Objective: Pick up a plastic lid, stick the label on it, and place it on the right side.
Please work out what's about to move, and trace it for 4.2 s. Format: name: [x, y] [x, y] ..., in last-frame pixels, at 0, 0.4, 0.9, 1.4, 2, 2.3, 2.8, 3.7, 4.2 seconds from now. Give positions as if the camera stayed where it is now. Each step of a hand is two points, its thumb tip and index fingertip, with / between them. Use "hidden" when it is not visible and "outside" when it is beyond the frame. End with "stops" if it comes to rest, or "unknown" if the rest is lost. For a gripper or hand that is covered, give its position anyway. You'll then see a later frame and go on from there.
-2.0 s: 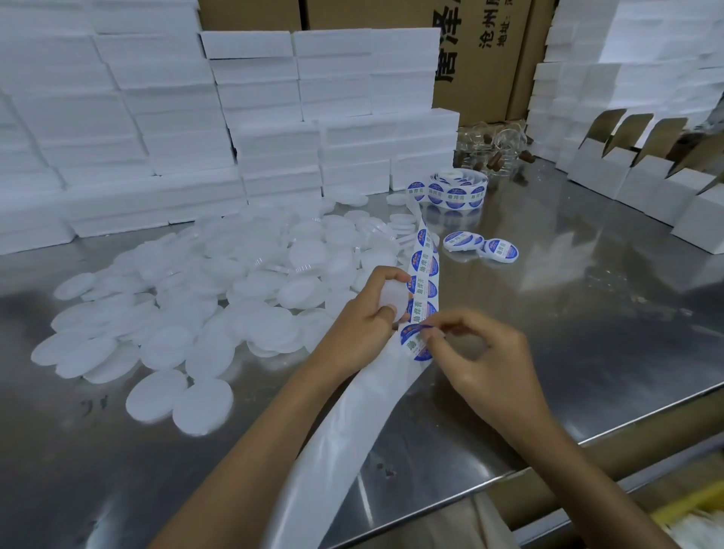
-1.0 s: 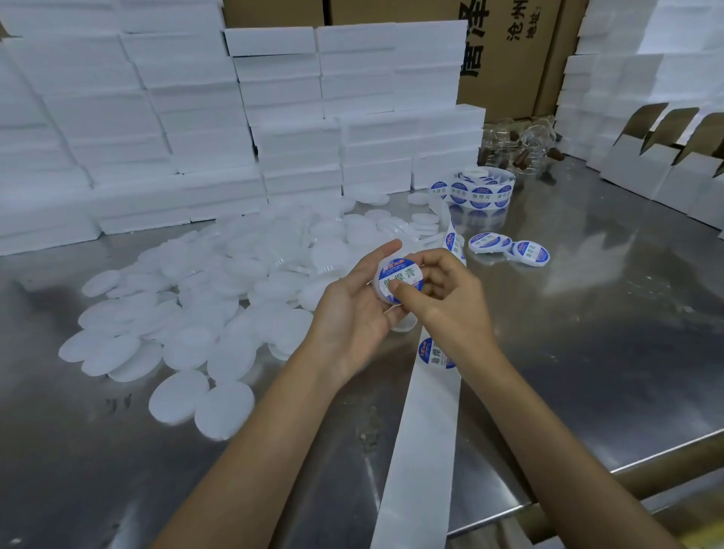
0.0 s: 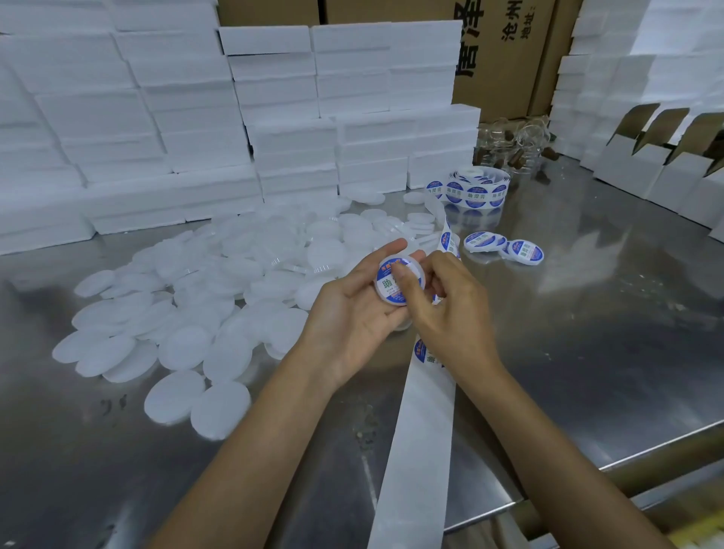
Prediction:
white plastic lid: [399, 280] [405, 283] [391, 281] [390, 284] [389, 292] [455, 260] [513, 263] [507, 270] [507, 270]
white plastic lid: [399, 320] [399, 320] [399, 320] [399, 320] [399, 320] [399, 320] [399, 320] [388, 284] [400, 303]
round blue and white label: [399, 280] [406, 282] [391, 280] [390, 284] [389, 291] [455, 259] [473, 262] [507, 267] [507, 267]
round blue and white label: [427, 352] [427, 352] [427, 352] [427, 352] [427, 352] [427, 352] [427, 352] [427, 352] [413, 376]
left hand: [389, 264]/[409, 249] [378, 257]/[415, 256] [384, 263]/[406, 250] [387, 279]/[400, 259] [392, 284]/[403, 264] [411, 302]/[398, 252] [356, 278]/[363, 254] [388, 273]/[394, 269] [402, 290]/[412, 280]
right hand: [400, 267]/[425, 293] [385, 272]/[422, 295] [382, 286]/[417, 297] [406, 271]/[422, 303] [396, 278]/[402, 312] [466, 260]/[460, 291] [504, 259]/[508, 278] [423, 286]/[419, 284] [404, 373]/[409, 351]

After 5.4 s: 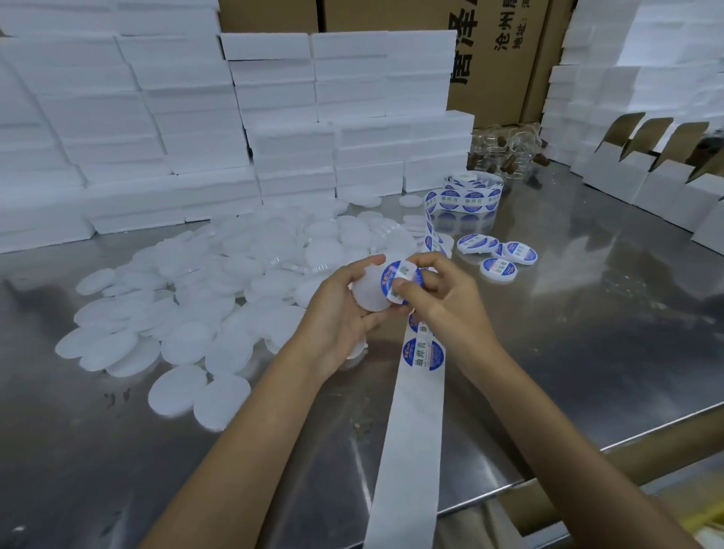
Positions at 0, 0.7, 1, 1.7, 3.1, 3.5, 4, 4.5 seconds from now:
white plastic lid: [374, 288] [382, 288] [384, 290] [381, 284] [397, 284] [390, 276] [386, 290] [475, 255]
round blue and white label: [402, 281] [387, 287] [389, 289] [382, 284] [396, 283] [392, 274] [386, 290] [475, 254]
left hand: [369, 271]/[386, 264] [367, 262]/[390, 261] [375, 262]/[393, 264] [379, 265]/[395, 259] [402, 282]/[394, 262] [388, 262]/[385, 255] [389, 271]/[390, 279] [369, 289]/[374, 248]
right hand: [398, 283]/[403, 272] [375, 289]/[385, 277] [375, 289]/[385, 278] [407, 278]/[415, 298] [417, 265]/[406, 298] [388, 272]/[414, 308] [397, 280]/[410, 313] [493, 253]/[483, 273]

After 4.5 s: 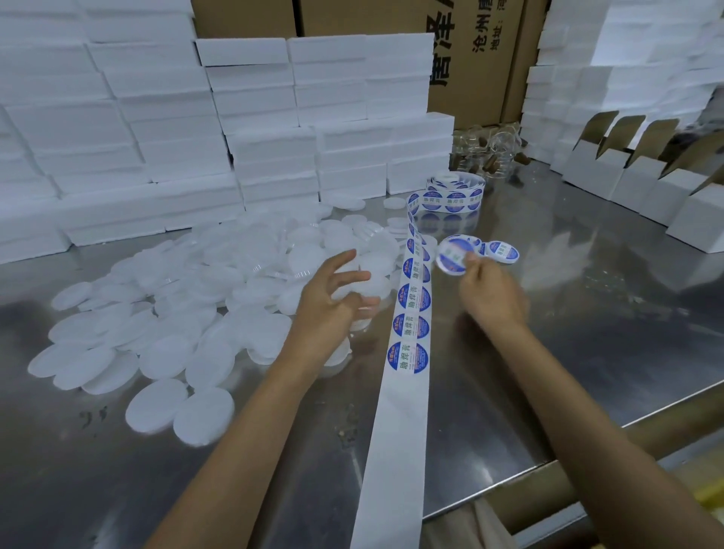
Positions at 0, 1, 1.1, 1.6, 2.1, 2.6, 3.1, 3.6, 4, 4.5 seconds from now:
white plastic lid: [456, 256] [487, 268] stops
white plastic lid: hidden [344, 305] [337, 292] [361, 283] [375, 296] [382, 302] [381, 305] [354, 285] [356, 287] [364, 281]
long strip of blue labels: [409, 344] [409, 344] [409, 344] [409, 344] [391, 367] [392, 363] [398, 360] [446, 346] stops
round blue and white label: [456, 255] [487, 266] stops
round blue and white label: [407, 358] [407, 358] [407, 358] [407, 358] [387, 379] [388, 372] [423, 319] [363, 282] [359, 285] [364, 279]
round blue and white label: [409, 326] [409, 326] [409, 326] [409, 326] [406, 334] [403, 343] [398, 354] [430, 365] stops
left hand: [352, 294]/[355, 253] [281, 276]/[300, 250] [283, 276]/[300, 251] [355, 278]/[358, 265] [376, 286]/[381, 280] [384, 292]/[393, 282] [381, 297]/[393, 288] [346, 272]/[359, 257] [346, 274]/[363, 256] [351, 274]/[367, 257]
right hand: [474, 253]/[466, 274] [348, 317]/[347, 313] [357, 298]/[354, 300] [394, 278]/[395, 279] [388, 367]/[392, 349] [391, 361]/[386, 348] [426, 313]/[433, 305] [361, 285]/[370, 268] [353, 287]/[364, 269] [342, 285]/[384, 276]

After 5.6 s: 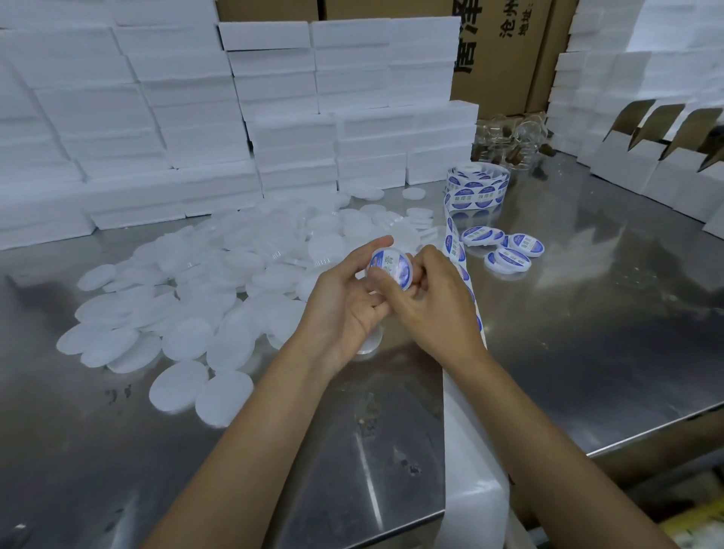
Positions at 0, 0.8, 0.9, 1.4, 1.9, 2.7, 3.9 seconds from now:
white plastic lid: [389, 271] [382, 273] [375, 275] [383, 275] [509, 247] stops
white plastic lid: [366, 337] [366, 337] [366, 337] [366, 337] [366, 337] [366, 337] [399, 292]
long strip of blue labels: [474, 335] [474, 335] [474, 335] [474, 335] [474, 335] [474, 335] [434, 354]
round blue and white label: [389, 269] [382, 273] [375, 275] [382, 275] [509, 246] stops
round blue and white label: [457, 356] [457, 356] [457, 356] [457, 356] [457, 356] [457, 356] [431, 374]
left hand: [385, 257]/[398, 248] [378, 259]/[386, 244] [377, 267]/[380, 248] [372, 257]/[387, 248] [379, 281]/[385, 246] [336, 281]/[359, 267] [397, 287]/[407, 275]
right hand: [380, 266]/[418, 288] [403, 262]/[414, 288] [387, 263]/[408, 293] [383, 272]/[409, 307] [517, 244]/[514, 270] [371, 344]/[373, 312] [418, 372]/[415, 342]

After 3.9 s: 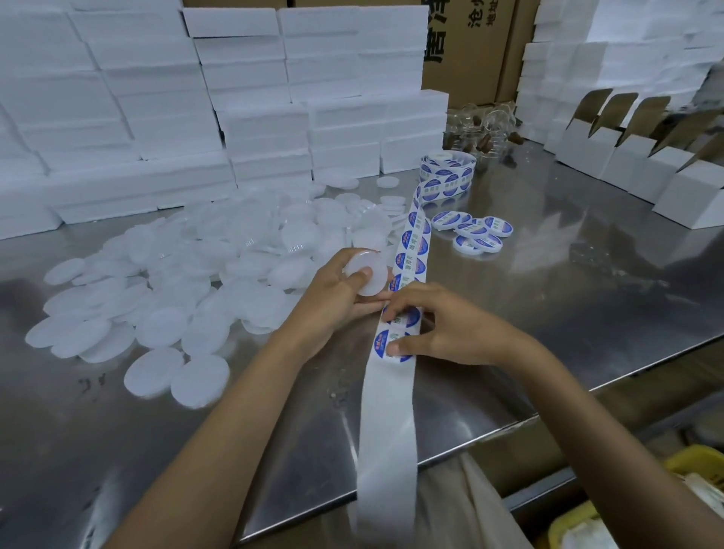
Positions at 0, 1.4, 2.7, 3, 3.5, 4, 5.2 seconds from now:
white plastic lid: [366, 273] [344, 278] [358, 269] [358, 269] [368, 270] [359, 259] [360, 263]
long strip of blue labels: [398, 328] [427, 370] stops
round blue and white label: [394, 345] [373, 269] [355, 266] [355, 267] [365, 268] [357, 258] [359, 262]
left hand: [367, 269]/[377, 258] [338, 278]/[363, 263] [340, 243]/[371, 250] [343, 242]/[373, 250] [355, 235]/[388, 249] [351, 238]/[373, 233] [365, 248]/[368, 238]
right hand: [388, 348]/[385, 320] [373, 275]/[385, 259] [347, 269]/[383, 280] [376, 257]/[390, 279] [371, 250]/[395, 279] [341, 266]/[376, 272] [377, 255]/[386, 268]

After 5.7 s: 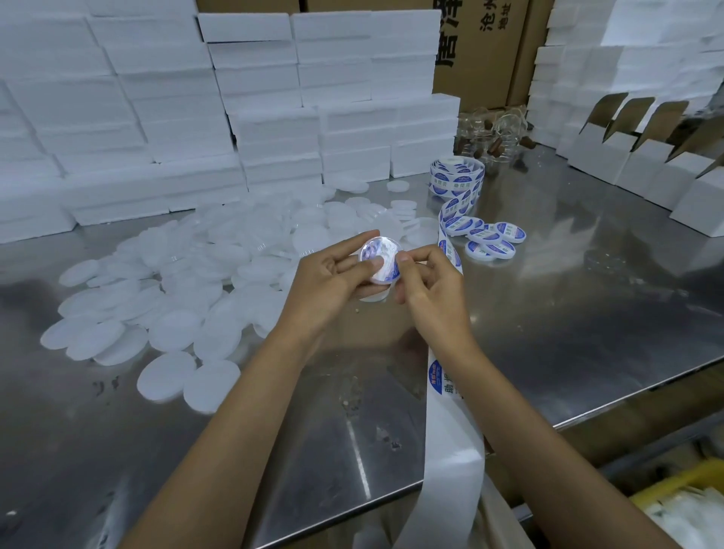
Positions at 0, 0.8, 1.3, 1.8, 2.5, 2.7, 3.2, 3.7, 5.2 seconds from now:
white plastic lid: [381, 260] [504, 239] [511, 251] stops
white plastic lid: [372, 292] [372, 292] [372, 292] [369, 269] [371, 277] [373, 283] [379, 284] [374, 275] [369, 275]
long strip of blue labels: [443, 376] [443, 376] [443, 376] [443, 376] [427, 342] [412, 330] [407, 328] [407, 321] [462, 309]
round blue and white label: [381, 260] [504, 238] [511, 249] stops
round blue and white label: [441, 378] [441, 378] [441, 378] [441, 378] [427, 365] [411, 353] [408, 335] [415, 336] [370, 268]
left hand: [380, 263]/[379, 233] [341, 252]/[348, 230] [312, 250]/[327, 228] [337, 255]/[339, 224] [368, 262]/[382, 253] [369, 267]/[387, 261] [371, 264]/[392, 259] [370, 257]/[388, 253] [336, 240]/[376, 251]
right hand: [402, 255]/[403, 269] [519, 236]/[521, 261] [404, 266]/[408, 271] [385, 269]/[379, 271] [413, 363]/[407, 332] [398, 354]/[397, 325] [397, 335]/[409, 317] [400, 333]/[405, 323] [367, 279]/[372, 266]

